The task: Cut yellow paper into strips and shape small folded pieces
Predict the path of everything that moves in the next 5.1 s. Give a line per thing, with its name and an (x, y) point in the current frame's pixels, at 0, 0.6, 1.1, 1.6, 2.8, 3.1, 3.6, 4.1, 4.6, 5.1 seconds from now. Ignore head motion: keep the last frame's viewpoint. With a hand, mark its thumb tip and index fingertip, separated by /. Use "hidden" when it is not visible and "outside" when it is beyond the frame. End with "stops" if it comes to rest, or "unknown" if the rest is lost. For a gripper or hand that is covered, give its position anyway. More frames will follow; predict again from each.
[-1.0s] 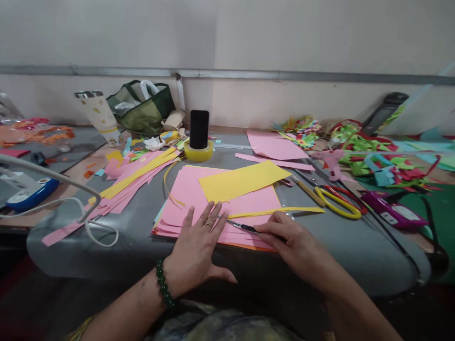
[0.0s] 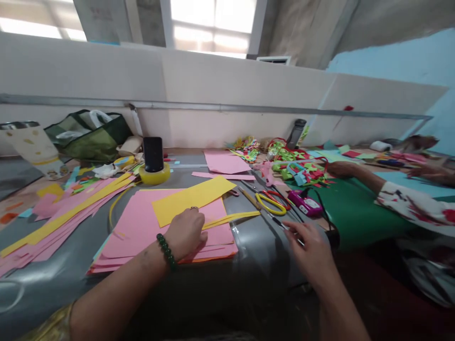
yellow paper sheet: (193, 199) (193, 199) (193, 199) (193, 199) (193, 199) (187, 193) (194, 202) (180, 209) (176, 212) (176, 208)
metal craft knife: (288, 230) (253, 210) (249, 210) (244, 209) stops
thin yellow paper strip: (231, 218) (172, 208) (114, 187) (108, 182) hidden hidden hidden hidden hidden hidden
left hand: (202, 230)/(200, 228) (151, 200)/(156, 202) (124, 202)/(122, 201) (110, 199)/(109, 199) (100, 208)/(101, 192) (177, 230)/(175, 206) (156, 217)/(162, 220) (127, 224)/(145, 223) (123, 233)/(139, 225) (134, 214)/(132, 226)
right hand: (287, 227)/(281, 222) (258, 216)/(253, 216) unknown

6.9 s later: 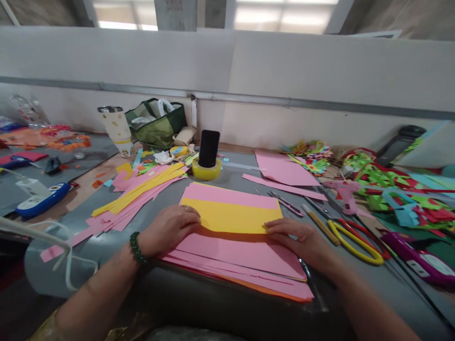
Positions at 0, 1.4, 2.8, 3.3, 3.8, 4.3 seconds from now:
yellow paper sheet: (233, 218) (231, 224) (225, 224) (221, 228) (228, 228) (232, 223)
left hand: (200, 224)/(203, 228) (190, 218)/(186, 208) (183, 218)/(176, 202) unknown
right hand: (271, 236)/(265, 234) (271, 233)/(270, 218) (278, 235)/(279, 220) (285, 236)/(288, 216) (284, 234)/(286, 217) (283, 232)/(284, 213)

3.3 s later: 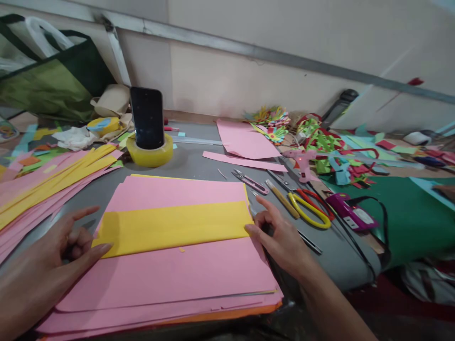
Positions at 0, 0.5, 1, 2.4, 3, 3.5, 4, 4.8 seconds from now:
yellow paper sheet: (179, 226) (189, 222) (190, 220) (185, 221) (189, 221) (182, 226) (179, 222) (179, 222)
metal craft knife: (306, 240) (306, 240) (306, 240) (306, 240) (306, 240) (306, 240) (306, 240) (291, 226)
right hand: (251, 223)/(253, 198) (250, 221)/(252, 198) (249, 218)/(250, 195) (227, 251)/(205, 244) (268, 245)/(251, 247) (253, 247)/(244, 247) (253, 256)/(244, 248) (297, 228)/(294, 228)

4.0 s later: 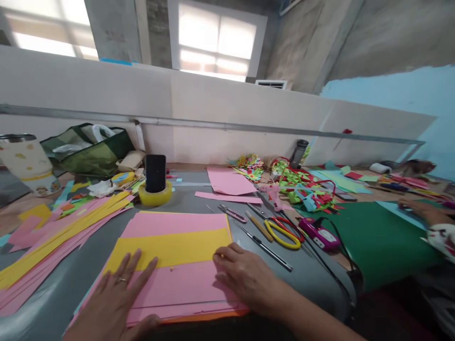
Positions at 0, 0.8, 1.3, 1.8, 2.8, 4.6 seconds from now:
metal craft knife: (264, 248) (260, 244) (252, 252) (255, 261) (254, 262) hidden
left hand: (154, 311)/(154, 263) (197, 260)/(202, 246) unknown
right hand: (227, 264)/(223, 263) (271, 248)/(270, 250) (258, 253)/(256, 252) (259, 262)/(257, 263) (257, 261)/(254, 264) (159, 175)/(162, 169)

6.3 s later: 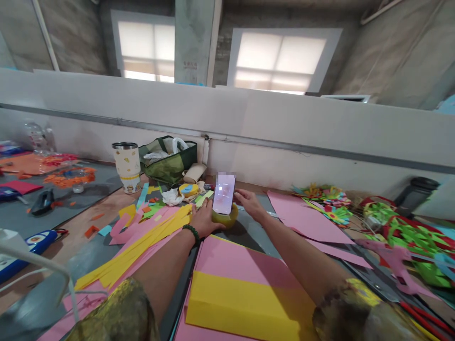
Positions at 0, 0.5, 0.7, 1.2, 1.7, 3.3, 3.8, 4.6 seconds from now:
left hand: (225, 227)/(215, 200) (225, 227)/(213, 200) (224, 227)/(214, 199) (219, 204)/(213, 193) outside/(280, 320) outside/(304, 340) unknown
right hand: (232, 193)/(231, 191) (235, 203)/(234, 200) (235, 208)/(234, 206) (324, 320)/(306, 306) outside outside outside outside

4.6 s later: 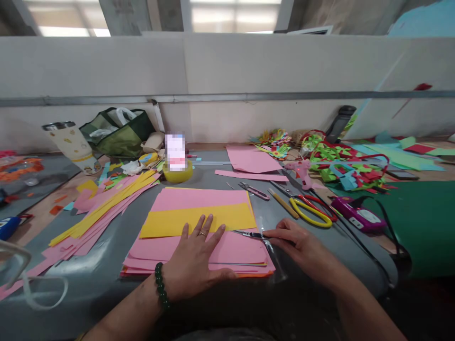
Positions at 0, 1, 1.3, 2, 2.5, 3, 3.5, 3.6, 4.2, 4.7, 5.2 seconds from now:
yellow paper sheet: (199, 220) (199, 220) (200, 220) (211, 218) (210, 218) (210, 217) (225, 216) (227, 216) (232, 214) (230, 214) (228, 215)
metal craft knife: (264, 236) (256, 237) (255, 234) (262, 229) (255, 234) (254, 233) (262, 228) (263, 230) (260, 230) (252, 237) (249, 235)
left hand: (232, 269)/(225, 225) (227, 264)/(214, 222) (202, 239)/(203, 221) (227, 255)/(218, 220) unknown
right hand: (268, 237)/(258, 234) (260, 237)/(252, 237) (260, 234)/(253, 234) (265, 230)/(259, 229) (259, 233)/(252, 234) (259, 233)/(254, 233) (265, 231)/(259, 229) (265, 231)/(260, 230) (265, 233)/(259, 235) (256, 236)/(251, 240) (253, 237)/(248, 238)

